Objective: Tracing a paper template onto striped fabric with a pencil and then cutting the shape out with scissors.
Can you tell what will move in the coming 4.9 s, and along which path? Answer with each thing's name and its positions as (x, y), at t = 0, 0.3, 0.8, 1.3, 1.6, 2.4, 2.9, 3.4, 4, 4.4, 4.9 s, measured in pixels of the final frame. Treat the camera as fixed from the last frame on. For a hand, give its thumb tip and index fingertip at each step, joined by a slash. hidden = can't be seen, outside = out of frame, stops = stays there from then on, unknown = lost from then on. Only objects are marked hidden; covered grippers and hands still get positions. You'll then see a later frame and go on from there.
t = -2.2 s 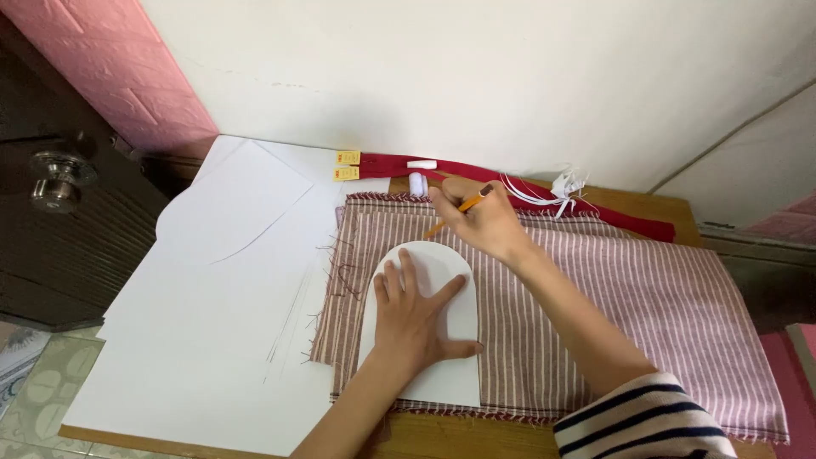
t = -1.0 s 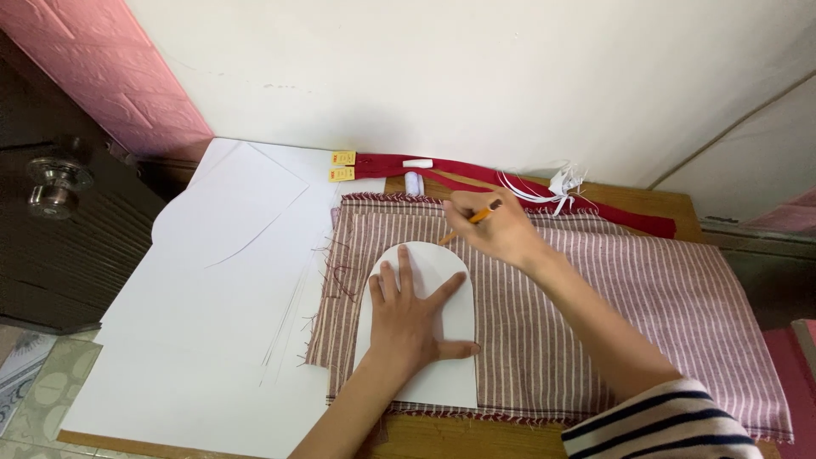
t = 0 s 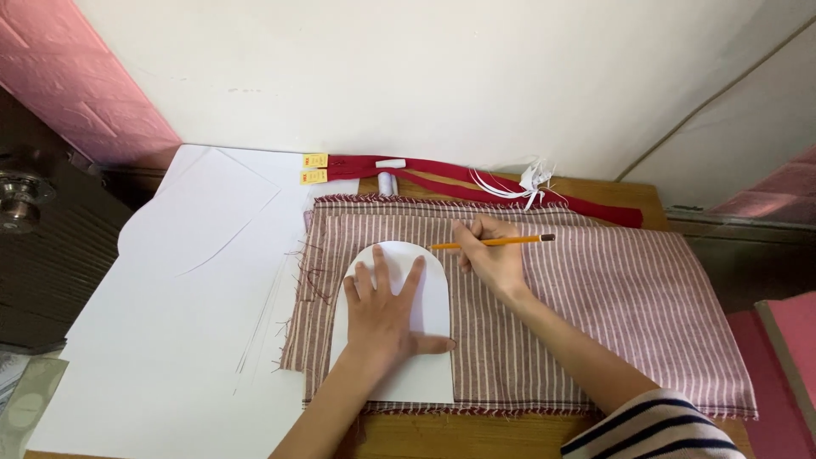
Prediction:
orange pencil: (492, 242) (486, 250) (494, 263) (517, 271) (507, 271) (517, 274) (521, 282) (508, 300) (504, 335) (530, 337) (525, 313)
left hand: (453, 348)/(417, 264) (454, 348)/(416, 261) (453, 351)/(419, 263) (456, 351)/(429, 263) (456, 352)/(429, 266) (457, 354)/(430, 266) (445, 310)/(434, 269) (442, 309)/(434, 270) (447, 310)/(433, 272) stops
right hand: (454, 223)/(467, 250) (446, 229)/(461, 255) (457, 247)/(472, 271) (471, 245)/(472, 273) (459, 246)/(465, 274) (475, 257)/(474, 285) (475, 257)/(474, 286) (463, 274)/(471, 300) (461, 302)/(475, 334) (476, 309)/(472, 338) (477, 288)/(477, 322)

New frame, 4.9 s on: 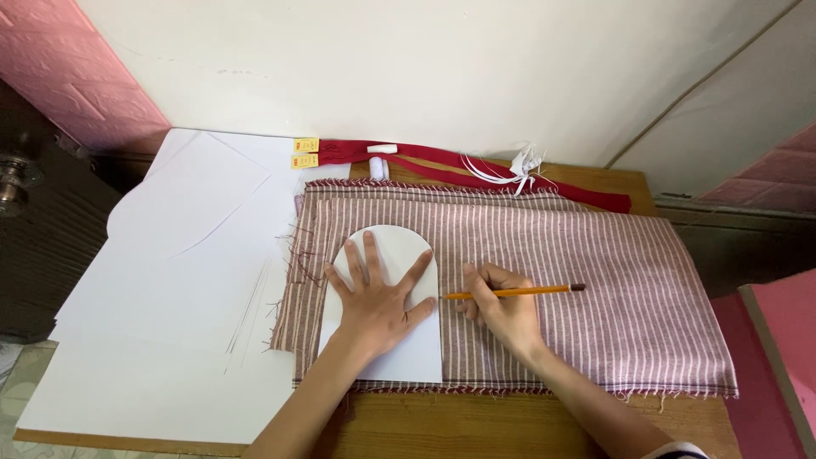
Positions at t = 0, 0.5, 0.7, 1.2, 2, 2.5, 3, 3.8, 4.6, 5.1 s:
orange pencil: (513, 292) (513, 299) (513, 303) (513, 329) (522, 364) (519, 390) (518, 387) (445, 160) (439, 184) (439, 184)
left hand: (437, 294)/(425, 253) (439, 295)/(425, 253) (439, 295)/(424, 253) (438, 299)/(424, 250) (444, 320)/(421, 249) (444, 317)/(423, 249) (444, 316)/(423, 249) (438, 319)/(407, 257) (421, 296)/(405, 258) (451, 328)/(443, 298)
right hand: (466, 268)/(465, 301) (465, 278)/(466, 311) (464, 283)/(462, 315) (465, 308)/(466, 337) (470, 336)/(467, 368) (465, 358)/(463, 386) (464, 357)/(466, 389) (450, 183)/(470, 173) (648, 262)/(653, 263) (720, 366)/(723, 370)

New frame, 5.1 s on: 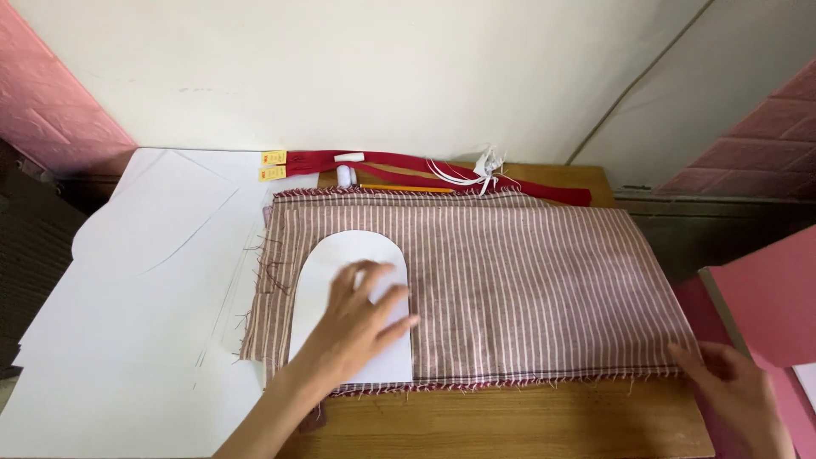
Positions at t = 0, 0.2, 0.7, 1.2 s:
left hand: (415, 324)/(406, 296) (497, 418)/(498, 342) (581, 303)/(573, 266) (549, 257)/(551, 269)
right hand: (673, 345)/(679, 348) (681, 317)/(683, 324) (595, 243)/(595, 232) (603, 323)/(640, 294)

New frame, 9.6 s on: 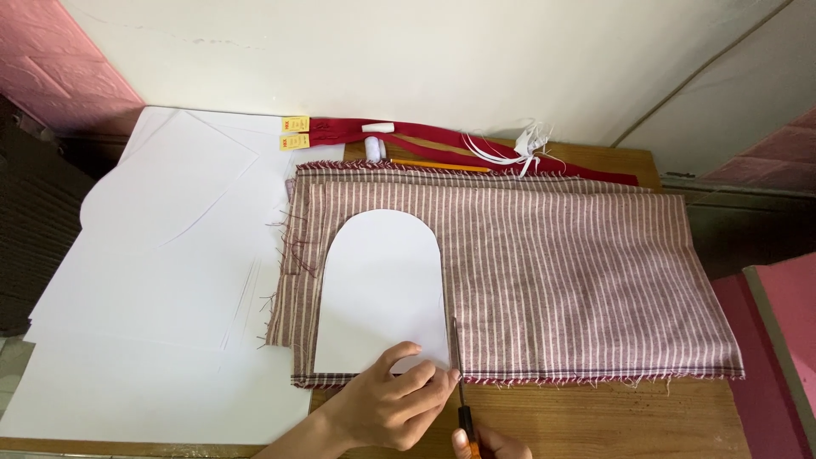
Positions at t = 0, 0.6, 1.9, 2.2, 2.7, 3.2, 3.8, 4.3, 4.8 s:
orange-handled scissors: (464, 405) (462, 402) hidden (468, 382) (468, 371) (466, 369) (467, 370) (470, 373) (485, 400)
left hand: (451, 380)/(449, 380) (450, 379)/(444, 384) (447, 384)/(437, 392) (441, 384)/(421, 403) (443, 389)/(426, 401) (441, 389)/(428, 400) (439, 386)/(429, 397) (439, 392)/(428, 401) (448, 381)/(425, 398)

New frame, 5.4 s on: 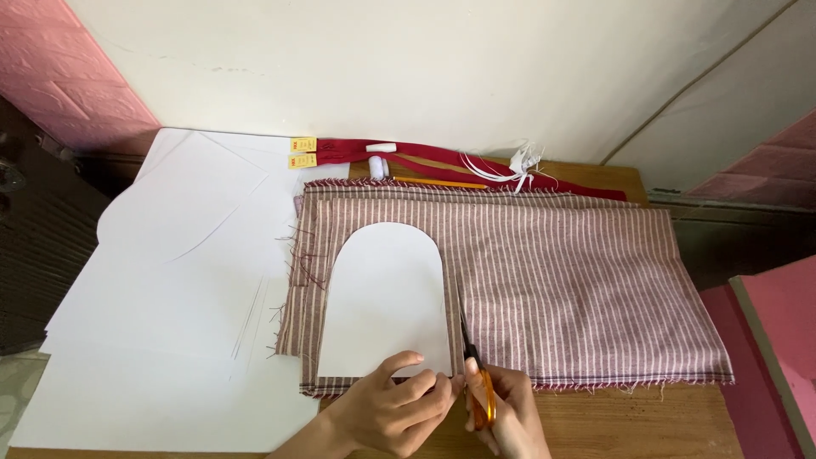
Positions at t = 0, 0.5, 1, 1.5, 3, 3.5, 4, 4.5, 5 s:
orange-handled scissors: (469, 349) (466, 344) (465, 345) (466, 337) (467, 321) stops
left hand: (448, 392)/(439, 396) (452, 396)/(440, 399) (449, 397)/(437, 401) (447, 398)/(447, 398) (446, 399)/(459, 386) (454, 391)/(464, 383) (440, 388)/(437, 351) (441, 381)/(445, 361) (447, 402)/(446, 350)
right hand: (467, 361)/(452, 396) (460, 353)/(457, 400) (458, 358)/(456, 397) (462, 350)/(459, 389) (462, 332)/(469, 377) stops

